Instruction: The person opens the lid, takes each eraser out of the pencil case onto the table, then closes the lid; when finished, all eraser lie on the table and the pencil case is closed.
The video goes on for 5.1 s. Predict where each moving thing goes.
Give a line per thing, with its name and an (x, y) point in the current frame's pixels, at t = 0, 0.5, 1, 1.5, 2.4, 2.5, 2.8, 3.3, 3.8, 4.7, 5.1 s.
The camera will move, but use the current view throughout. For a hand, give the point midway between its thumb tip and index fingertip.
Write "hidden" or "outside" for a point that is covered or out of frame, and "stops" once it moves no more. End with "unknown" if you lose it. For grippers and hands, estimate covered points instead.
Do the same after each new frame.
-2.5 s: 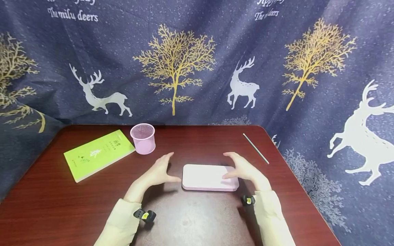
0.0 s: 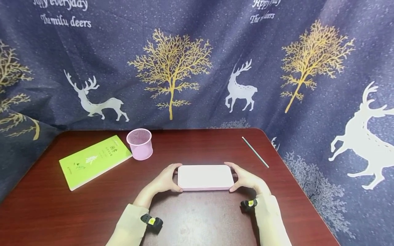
pink pencil case: (206, 178) (205, 177) (206, 177) (206, 177) (205, 173) (205, 172) (205, 170) stops
left hand: (181, 178) (182, 177) (182, 178) (183, 177) (183, 153) (181, 152) (179, 155) (179, 158) (179, 157) (211, 164) (220, 170)

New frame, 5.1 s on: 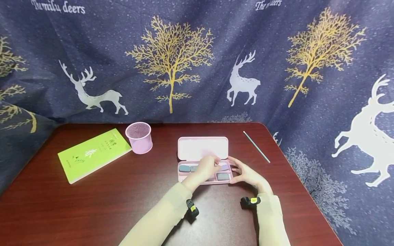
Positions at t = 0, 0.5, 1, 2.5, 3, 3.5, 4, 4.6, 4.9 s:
purple eraser: (224, 167) (225, 167) (225, 167) (220, 164) (201, 157) (181, 158) (172, 165) stops
left hand: (220, 165) (223, 167) (223, 168) (218, 163) (200, 156) (179, 159) (168, 164) (169, 168) (169, 167)

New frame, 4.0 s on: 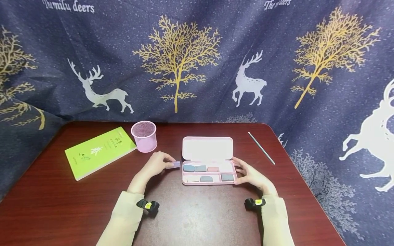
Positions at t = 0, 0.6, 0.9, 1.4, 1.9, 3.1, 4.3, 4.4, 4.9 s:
left hand: (173, 163) (174, 167) (173, 167) (173, 169) (174, 169) (182, 161) (217, 170) stops

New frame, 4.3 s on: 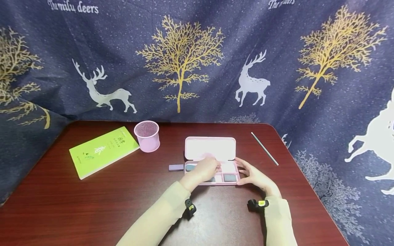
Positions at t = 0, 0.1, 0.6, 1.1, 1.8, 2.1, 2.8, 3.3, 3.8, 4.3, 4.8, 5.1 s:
pink eraser: (219, 169) (218, 170) (219, 169) (219, 169) (219, 169) (219, 169) (204, 162) (179, 163) (167, 167) (161, 169) stops
left hand: (220, 171) (219, 171) (218, 171) (220, 168) (219, 169) (220, 168) (206, 162) (180, 162) (170, 167) (163, 167) (165, 168) (165, 168)

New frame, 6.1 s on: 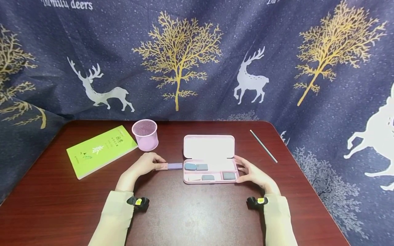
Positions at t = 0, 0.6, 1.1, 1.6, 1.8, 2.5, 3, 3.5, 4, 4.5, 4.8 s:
gray-green eraser: (202, 167) (202, 167) (202, 167) (202, 167) (205, 167) (205, 167) (205, 167) (204, 168) (205, 165) (192, 158) (178, 157)
left hand: (165, 165) (172, 159) (193, 164) (204, 166) (205, 166) (205, 166) (205, 167) (204, 167) (205, 165) (191, 159) (178, 156)

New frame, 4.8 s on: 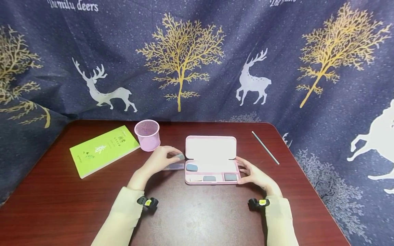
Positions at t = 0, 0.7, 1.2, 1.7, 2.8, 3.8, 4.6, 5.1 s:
gray-green eraser: (180, 157) (153, 161) (150, 168) (151, 167) (152, 167) hidden (152, 166) (152, 166)
left hand: (180, 157) (154, 160) (151, 167) (153, 166) (153, 162) (178, 160) (194, 166) (195, 166)

